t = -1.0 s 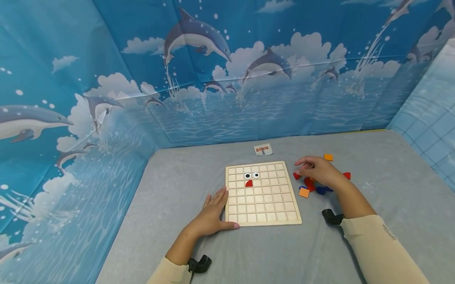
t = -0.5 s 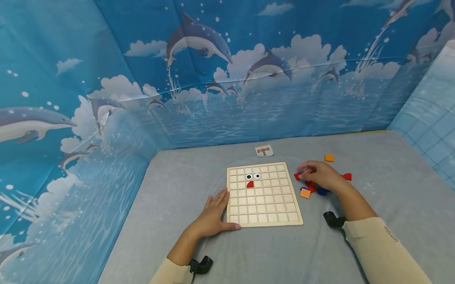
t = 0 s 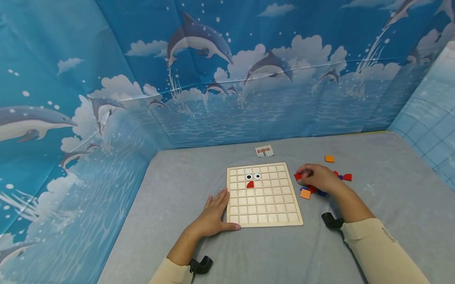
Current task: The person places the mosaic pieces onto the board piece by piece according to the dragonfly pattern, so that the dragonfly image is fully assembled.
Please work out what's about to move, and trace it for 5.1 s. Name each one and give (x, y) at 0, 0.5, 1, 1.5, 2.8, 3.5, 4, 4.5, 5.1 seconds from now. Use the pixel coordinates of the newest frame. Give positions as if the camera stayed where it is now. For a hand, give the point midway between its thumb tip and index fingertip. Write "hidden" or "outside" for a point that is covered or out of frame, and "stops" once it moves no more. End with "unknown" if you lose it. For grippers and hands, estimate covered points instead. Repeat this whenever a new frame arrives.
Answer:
red quarter-circle piece: (298, 177) (298, 178) (298, 179) (294, 173) (267, 179) (258, 184) stops
right hand: (304, 177) (305, 179) (306, 179) (303, 172) (274, 177) (265, 181) stops

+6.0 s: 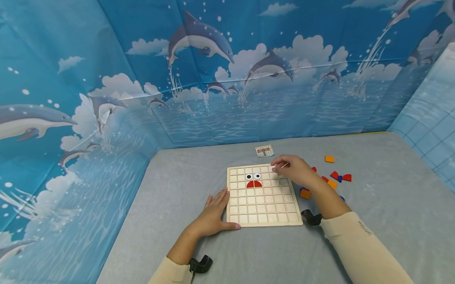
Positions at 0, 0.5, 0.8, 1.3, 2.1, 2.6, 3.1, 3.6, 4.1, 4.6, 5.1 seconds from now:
red quarter-circle piece: (313, 189) (313, 189) (313, 189) (313, 189) (312, 188) (312, 189) (313, 190) (315, 190) (313, 182) (301, 181) (288, 186)
right hand: (280, 167) (296, 162) (304, 163) (312, 173) (315, 187) (317, 190) (318, 192) (320, 192) (317, 186) (307, 183) (295, 184)

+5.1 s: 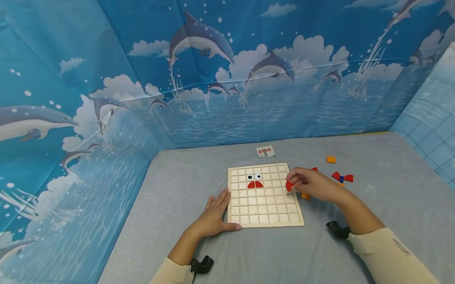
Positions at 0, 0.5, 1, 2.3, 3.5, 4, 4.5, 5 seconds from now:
red quarter-circle piece: (289, 186) (275, 186) (265, 187) (253, 191) stops
right hand: (296, 185) (283, 184) (273, 184) (260, 188) (260, 192) (256, 194) (257, 193) (261, 191)

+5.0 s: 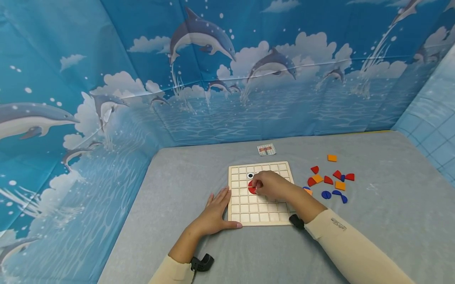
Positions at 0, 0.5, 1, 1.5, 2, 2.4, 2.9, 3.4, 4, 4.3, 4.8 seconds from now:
red quarter-circle piece: (315, 170) (315, 170) (315, 170) (315, 170) (315, 170) (315, 170) (315, 169) (315, 169) (315, 169) (308, 168) (294, 168)
right hand: (262, 189) (266, 183) (276, 177) (291, 169) (305, 167) (313, 168) (321, 169) (322, 170) (322, 171) (315, 169) (301, 168)

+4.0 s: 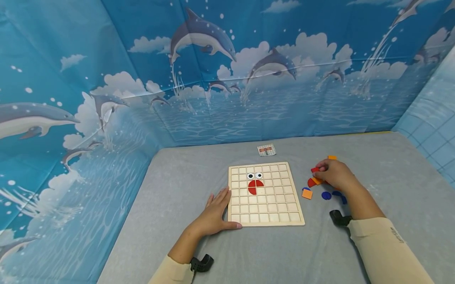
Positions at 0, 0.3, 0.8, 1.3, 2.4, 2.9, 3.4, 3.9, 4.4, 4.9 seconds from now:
red quarter-circle piece: (315, 170) (309, 169) (294, 168) (280, 175) (264, 186) (261, 190) stops
right hand: (322, 172) (315, 170) (301, 169) (288, 175) (273, 184) (271, 187) (269, 189) (269, 189) (270, 186) (274, 174)

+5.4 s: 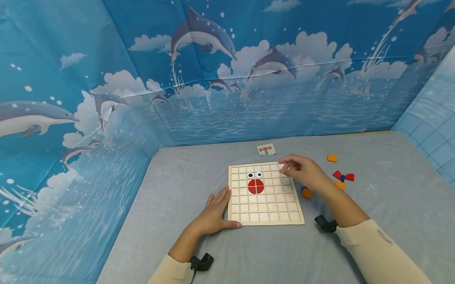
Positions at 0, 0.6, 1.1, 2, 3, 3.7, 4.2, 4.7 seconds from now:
orange square piece: (318, 180) (318, 180) (318, 180) (317, 180) (315, 175) (292, 177) (280, 181) (272, 181)
right hand: (287, 167) (305, 167) (316, 170) (324, 180) (322, 176) (300, 178) (289, 181) (281, 182)

